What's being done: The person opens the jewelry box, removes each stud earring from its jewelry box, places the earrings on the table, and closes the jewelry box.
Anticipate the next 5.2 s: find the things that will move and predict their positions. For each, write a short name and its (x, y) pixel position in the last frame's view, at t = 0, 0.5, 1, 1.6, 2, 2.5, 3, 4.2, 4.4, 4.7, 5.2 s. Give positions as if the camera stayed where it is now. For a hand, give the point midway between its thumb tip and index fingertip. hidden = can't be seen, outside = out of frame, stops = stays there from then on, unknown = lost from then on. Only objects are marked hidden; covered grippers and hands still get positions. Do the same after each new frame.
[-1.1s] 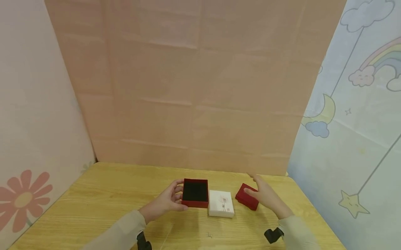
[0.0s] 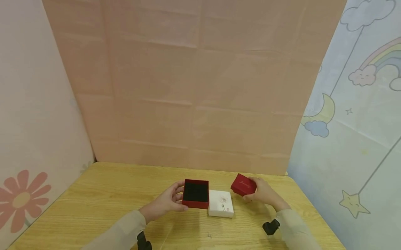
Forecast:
red jewelry box base: (196, 194) (197, 194) (195, 204) stops
red box lid with gold lettering: (244, 185) (221, 170) (199, 187) (197, 191) stops
right hand: (250, 190) (227, 175) (206, 189) (203, 193) stops

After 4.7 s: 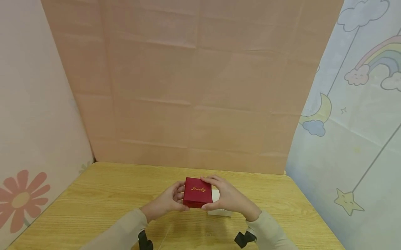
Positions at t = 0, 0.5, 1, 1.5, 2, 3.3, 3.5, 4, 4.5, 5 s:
red jewelry box base: (195, 205) (194, 205) (187, 194) (180, 196) (177, 200) stops
red box lid with gold lettering: (198, 191) (196, 191) (186, 181) (178, 184) (176, 189) (179, 189) stops
left hand: (192, 196) (192, 196) (185, 187) (176, 192) (175, 198) (170, 198) (168, 191) (194, 181) (217, 200) (216, 205)
right hand: (203, 195) (202, 195) (196, 185) (187, 190) (185, 194) (185, 194) (189, 189) (216, 181) (227, 194) (228, 204)

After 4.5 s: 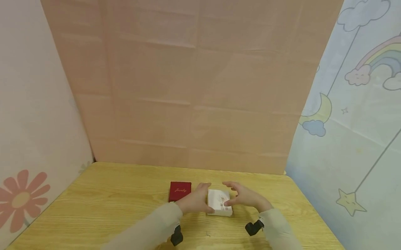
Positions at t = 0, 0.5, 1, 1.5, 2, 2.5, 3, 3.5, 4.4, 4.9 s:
white jewelry box base: (219, 214) (219, 213) (219, 209) (217, 199) (212, 200) (211, 201) (210, 202) (210, 202) (210, 202) (208, 191)
white box lid with flower print: (219, 201) (220, 201) (220, 197) (219, 187) (214, 189) (213, 188) (210, 189) (211, 189) (211, 187) (223, 172)
left hand: (216, 200) (215, 205) (215, 201) (209, 187) (204, 189) (204, 191) (203, 192) (204, 192) (204, 193) (200, 193)
right hand: (227, 194) (228, 204) (227, 199) (225, 185) (220, 187) (220, 188) (218, 189) (215, 192) (216, 191) (229, 178)

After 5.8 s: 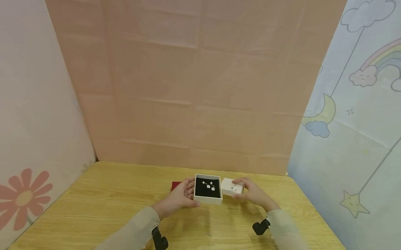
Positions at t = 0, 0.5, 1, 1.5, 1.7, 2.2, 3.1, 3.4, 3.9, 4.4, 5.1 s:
white jewelry box base: (208, 189) (207, 189) (208, 189) (207, 189) (208, 189) (211, 190) (201, 218) (196, 224) (195, 227) stops
white box lid with flower print: (232, 187) (231, 193) (231, 194) (232, 196) stops
white flower stud earring: (212, 187) (212, 187) (213, 187) (212, 188) (213, 187) (216, 188) (206, 217) (201, 222) (200, 226) stops
left hand: (201, 192) (201, 192) (201, 192) (201, 193) (202, 193) (204, 193) (195, 220) (190, 226) (187, 232) (186, 238) (186, 239)
right hand: (236, 192) (235, 199) (236, 202) (236, 198) (238, 191) (238, 186) (236, 187) (235, 187) (235, 188) (235, 188) (232, 189)

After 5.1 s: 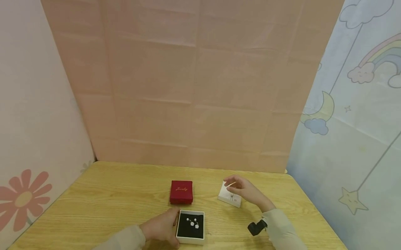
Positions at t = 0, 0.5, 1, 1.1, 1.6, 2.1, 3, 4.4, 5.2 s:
white flower stud earring: (196, 224) (196, 224) (196, 224) (196, 224) (196, 224) (196, 224) (196, 225) (195, 224) (211, 207)
right hand: (229, 187) (216, 193) (200, 216) (199, 220) (198, 224) (197, 226) (197, 226) (198, 223) (213, 210)

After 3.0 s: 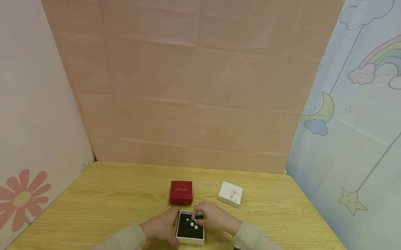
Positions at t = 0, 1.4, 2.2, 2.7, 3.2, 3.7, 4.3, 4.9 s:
white flower stud earring: (195, 225) (195, 224) (211, 207) (213, 219) (213, 225) (212, 225) stops
right hand: (197, 225) (198, 223) (213, 210) (216, 221) (216, 227) stops

